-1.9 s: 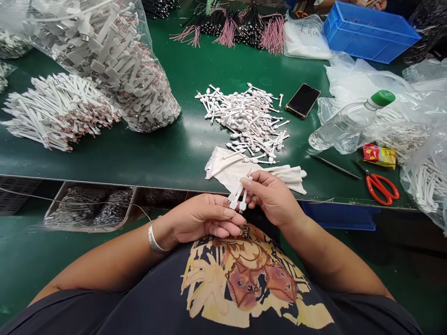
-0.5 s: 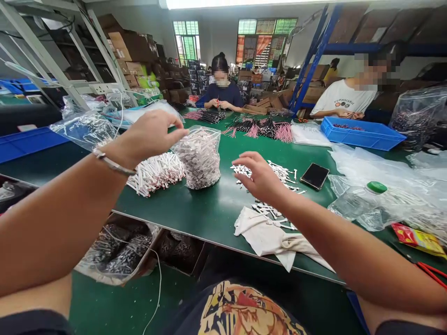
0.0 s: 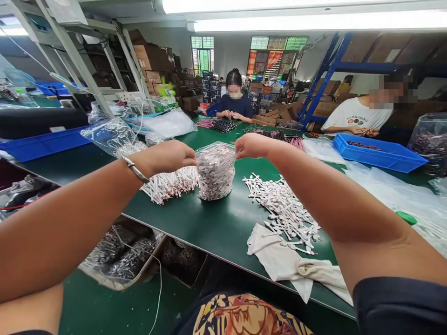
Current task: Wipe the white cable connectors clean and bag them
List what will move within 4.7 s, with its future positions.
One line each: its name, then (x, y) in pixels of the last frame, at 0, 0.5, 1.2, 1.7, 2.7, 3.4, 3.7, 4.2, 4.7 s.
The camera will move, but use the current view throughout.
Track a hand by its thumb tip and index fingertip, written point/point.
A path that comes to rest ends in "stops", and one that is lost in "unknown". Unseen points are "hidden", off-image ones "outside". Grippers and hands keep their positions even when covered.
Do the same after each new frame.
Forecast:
full clear zip bag of white cables: (215, 171) (222, 186) (220, 190) (220, 192) (220, 194) (219, 193) (219, 194) (219, 197) (220, 199)
left hand: (200, 163)/(194, 165) (201, 170)/(198, 172) (202, 175)/(201, 171) (212, 174)/(217, 166) (192, 176)/(194, 167) (196, 177)/(198, 170) (192, 177)/(193, 170) (193, 175)/(194, 174) (199, 176)/(198, 173)
right hand: (238, 159)/(238, 156) (254, 176)/(259, 175) (227, 177)/(225, 181) (218, 182)/(212, 177) (203, 179)/(196, 174) (220, 173)/(218, 174) (200, 179)/(206, 176) (198, 173)/(205, 177) (201, 172)/(200, 169)

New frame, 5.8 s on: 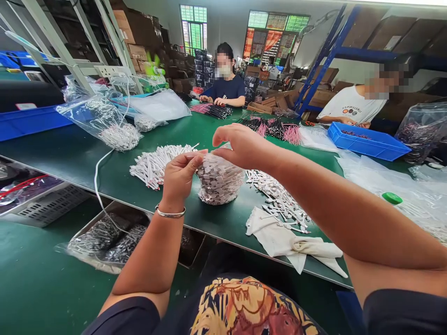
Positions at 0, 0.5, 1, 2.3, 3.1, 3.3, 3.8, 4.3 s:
full clear zip bag of white cables: (220, 179) (219, 179) (219, 180) (221, 186) (224, 188) (225, 186) (225, 188) (226, 191)
left hand: (202, 157)/(203, 156) (199, 155)/(199, 153) (210, 158)/(211, 153) (214, 164)/(216, 161) (229, 165)/(227, 165) (220, 160)/(221, 162) (219, 161)/(217, 162) (235, 168)/(233, 167)
right hand: (213, 152)/(215, 149) (210, 167)/(208, 156) (214, 160)/(218, 165) (225, 164)/(227, 168) (235, 164)/(234, 167) (239, 163)/(240, 168) (243, 162)/(248, 165) (248, 163)/(246, 164)

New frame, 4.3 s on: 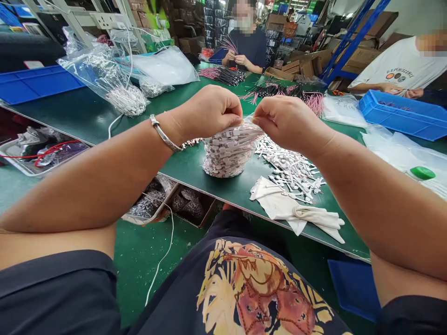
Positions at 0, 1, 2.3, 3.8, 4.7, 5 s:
left hand: (240, 123)/(238, 123) (243, 120)/(238, 118) (252, 120)/(249, 123) (247, 122)/(249, 128) (241, 119)/(239, 123) (238, 119)/(238, 124)
right hand: (255, 119)/(254, 122) (268, 124)/(271, 127) (257, 118)/(259, 122) (256, 123)/(257, 126) (250, 120)/(248, 124) (249, 121)/(247, 128)

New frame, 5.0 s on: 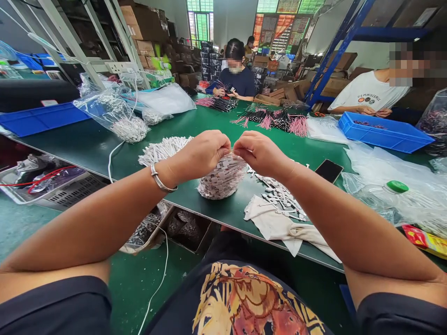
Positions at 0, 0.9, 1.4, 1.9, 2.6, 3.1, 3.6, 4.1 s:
left hand: (227, 150)/(227, 153) (222, 155)/(219, 157) (201, 157)/(194, 160) (198, 155)/(188, 158) (190, 151)/(179, 147) (206, 156)/(202, 151) (215, 152)/(212, 152) (211, 156)/(199, 148)
right hand: (236, 151)/(235, 156) (240, 153)/(243, 159) (249, 154)/(251, 157) (255, 153)/(262, 154) (258, 140)/(264, 139) (231, 156)/(234, 158) (234, 156)/(236, 156) (256, 158)/(255, 152)

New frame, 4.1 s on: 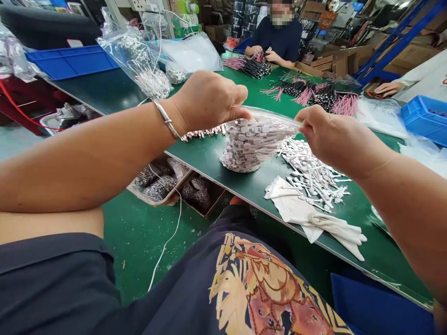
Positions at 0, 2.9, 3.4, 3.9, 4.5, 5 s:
partly filled clear zip bag of white cables: (140, 65) (140, 65) (184, 48) (209, 38) (268, 122) (283, 134)

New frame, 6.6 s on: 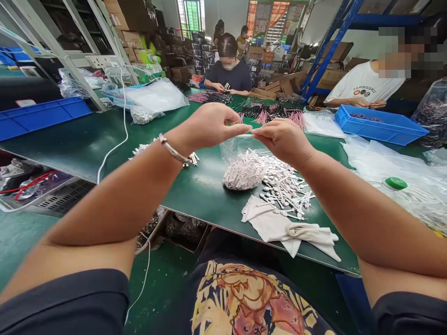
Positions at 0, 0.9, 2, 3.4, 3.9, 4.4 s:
partly filled clear zip bag of white cables: (244, 162) (246, 159) (252, 174) (256, 169) (263, 176) (233, 162)
left hand: (237, 123)/(225, 132) (255, 124)/(246, 128) (225, 183)/(228, 185) (240, 186)/(231, 162) (256, 177)/(257, 174) unknown
right hand: (254, 135)/(250, 136) (244, 181)/(255, 201) unknown

